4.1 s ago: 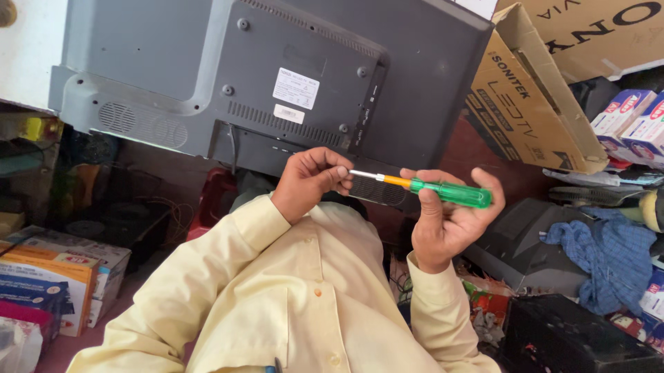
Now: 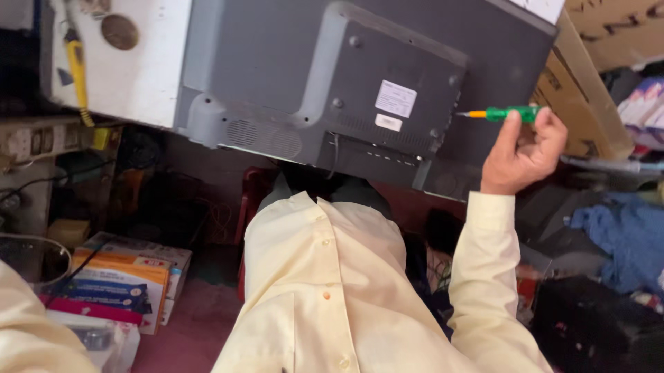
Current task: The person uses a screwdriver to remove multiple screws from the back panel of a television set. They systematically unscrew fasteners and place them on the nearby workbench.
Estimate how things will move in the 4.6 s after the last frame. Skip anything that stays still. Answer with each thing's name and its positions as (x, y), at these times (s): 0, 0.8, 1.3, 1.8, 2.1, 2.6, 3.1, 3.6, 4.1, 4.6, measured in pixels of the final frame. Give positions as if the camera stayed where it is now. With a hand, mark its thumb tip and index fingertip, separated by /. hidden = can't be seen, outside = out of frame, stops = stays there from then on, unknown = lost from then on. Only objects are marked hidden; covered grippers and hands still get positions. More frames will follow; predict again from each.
green-handled screwdriver: (500, 114) (510, 109) (532, 115) (543, 120) (546, 121) (550, 109) (565, 125) (567, 151) (568, 154) (571, 131)
right hand: (513, 116)/(535, 114) (526, 110)/(540, 118) (541, 107)/(564, 120) (551, 104)/(575, 121) (555, 110)/(580, 122) (538, 107)/(569, 112) (567, 125)/(632, 109) (569, 151)/(631, 134) (563, 155)/(632, 136) (567, 133)/(633, 117)

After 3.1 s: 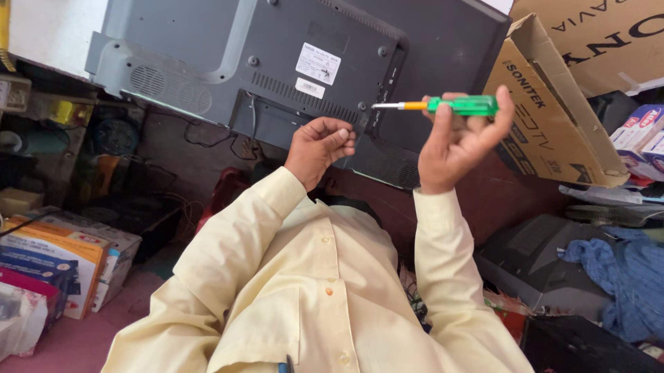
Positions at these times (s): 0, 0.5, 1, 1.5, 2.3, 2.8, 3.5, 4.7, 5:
green-handled screwdriver: (438, 106) (428, 129) (427, 132) (435, 109) (413, 70) (411, 81) (421, 87) (403, 89) (420, 83)
left hand: (344, 132)/(349, 128) (352, 130)/(356, 127) (355, 130)/(359, 126) (348, 133)/(345, 114) (312, 142)/(317, 136) (308, 133)/(313, 126) (313, 115)/(315, 108) (315, 84)/(324, 79) (319, 73)/(320, 68)
right hand: (441, 106)/(496, 95) (431, 130)/(484, 116) (426, 134)/(483, 118) (435, 112)/(486, 98) (420, 68)/(444, 42) (412, 72)/(437, 81) (427, 75)/(455, 93) (414, 77)/(432, 95) (415, 86)/(448, 82)

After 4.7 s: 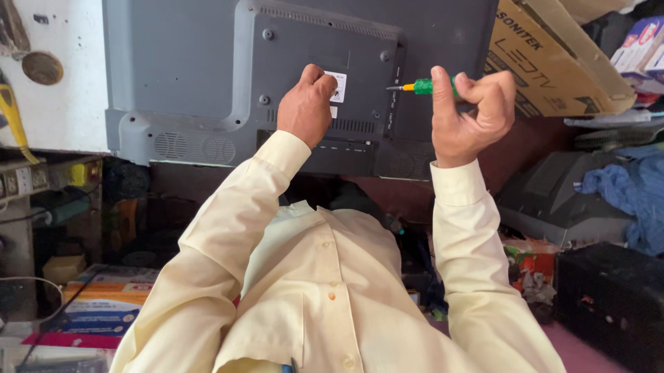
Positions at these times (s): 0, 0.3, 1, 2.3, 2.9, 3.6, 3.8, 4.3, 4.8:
green-handled screwdriver: (425, 87) (440, 77) (606, 196) (597, 222) (593, 219) (583, 223) (586, 226) (565, 209) (556, 203)
left hand: (323, 97)/(330, 90) (326, 86)/(326, 81) (346, 85)/(348, 85) (492, 201)/(496, 198) (495, 202)/(498, 201) (488, 201)/(489, 201) (485, 199)/(486, 194) (447, 208)/(451, 203) (458, 206)/(455, 208)
right hand: (434, 73)/(458, 87) (436, 79)/(472, 69) (622, 201)/outside (619, 227)/(637, 216) (612, 225)/(631, 215) (599, 227)/(626, 216) (588, 229)/(624, 222) (557, 209)/(589, 208) (538, 202)/(577, 195)

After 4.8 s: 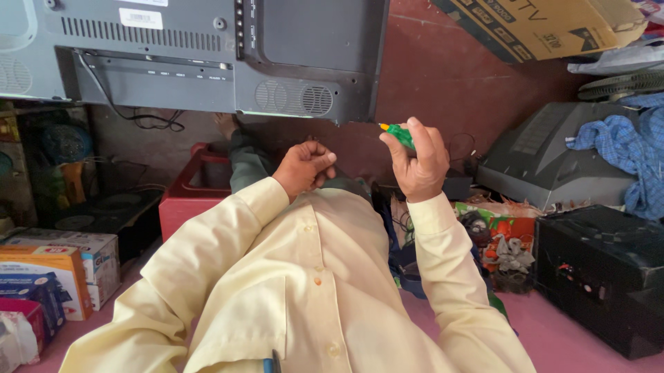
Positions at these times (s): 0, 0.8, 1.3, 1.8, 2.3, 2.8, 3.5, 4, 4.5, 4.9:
green-handled screwdriver: (398, 133) (407, 138) (406, 131) (408, 129) (407, 129) (409, 125) (418, 149) (413, 156) (407, 121) (391, 107)
left hand: (333, 157)/(330, 161) (331, 166)/(337, 164) (330, 161)/(333, 159) (330, 160)/(332, 158) (332, 156)/(336, 153) (342, 151)/(346, 149) (340, 138)/(344, 135) (344, 142)/(349, 140) (329, 144)/(334, 131) (319, 143)/(325, 134)
right hand: (385, 135)/(415, 116) (411, 138)/(431, 147) (408, 134)/(431, 145) (406, 133)/(430, 142) (411, 125)/(430, 138) (414, 129)/(428, 134) (427, 151)/(479, 150) (419, 160)/(475, 147) (408, 128)/(441, 114) (388, 110)/(413, 91)

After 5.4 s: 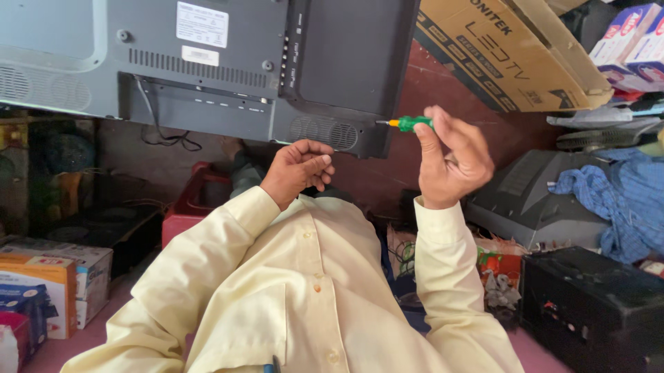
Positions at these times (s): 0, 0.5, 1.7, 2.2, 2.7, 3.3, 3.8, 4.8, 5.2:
green-handled screwdriver: (409, 123) (398, 119) (404, 111) (393, 109) (380, 102) (386, 101) (373, 96) (381, 73) (374, 70)
left hand: (325, 158)/(329, 152) (373, 140)/(371, 116) (373, 113)/(373, 106) (366, 118)/(377, 103) (329, 122)/(327, 97) (283, 173)/(253, 190) (281, 182)/(258, 192) (277, 176)/(268, 173) (278, 178)/(270, 174)
right hand: (420, 124)/(439, 112) (408, 118)/(431, 122) (369, 109)/(399, 86) (410, 100)/(431, 103) (399, 99)/(412, 106) (403, 95)/(417, 102) (384, 82)/(407, 94) (407, 65)/(419, 78) (385, 65)/(407, 65)

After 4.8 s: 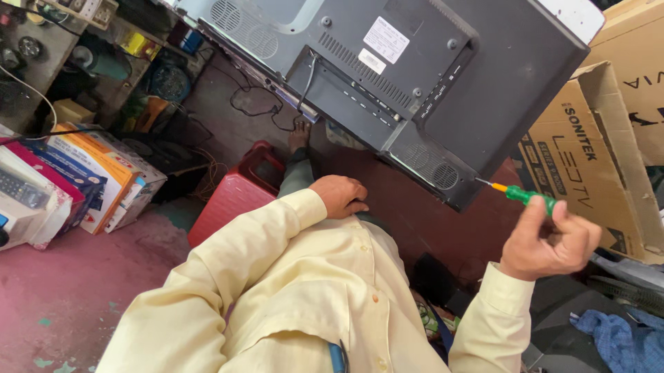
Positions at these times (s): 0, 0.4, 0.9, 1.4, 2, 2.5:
green-handled screwdriver: (518, 194) (520, 190) (344, 166) hidden hidden hidden
left hand: (365, 209)/(357, 202) (368, 211)/(361, 204) (318, 199)/(325, 176) (269, 78)/(271, 55) (270, 95)/(255, 79) (216, 114)/(236, 132)
right hand: (544, 202)/(549, 216) (531, 192)/(552, 203) (361, 170)/(382, 150) (313, 177)/(317, 170) (335, 259)/(336, 261) (350, 245)/(345, 246)

